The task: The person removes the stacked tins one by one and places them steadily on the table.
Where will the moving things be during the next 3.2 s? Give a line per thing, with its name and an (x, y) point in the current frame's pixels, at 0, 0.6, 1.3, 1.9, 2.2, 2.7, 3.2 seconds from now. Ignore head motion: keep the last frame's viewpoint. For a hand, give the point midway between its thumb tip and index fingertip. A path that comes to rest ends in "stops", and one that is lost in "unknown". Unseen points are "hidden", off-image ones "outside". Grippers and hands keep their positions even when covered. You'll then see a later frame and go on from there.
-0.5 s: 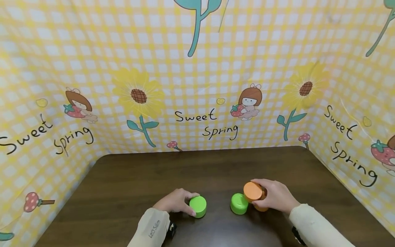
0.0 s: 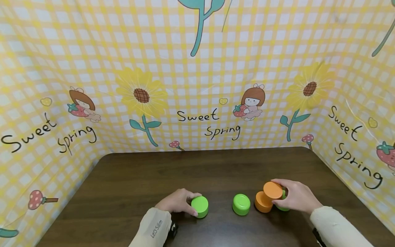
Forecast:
orange round tin: (273, 191) (298, 191) (308, 197) (306, 197) stops
green round tin: (199, 207) (200, 207) (200, 206) (199, 207) (199, 207) (215, 201) (219, 203)
left hand: (194, 204) (194, 204) (194, 204) (193, 205) (194, 205) (210, 200) (214, 202)
right hand: (263, 190) (287, 190) (297, 194) stops

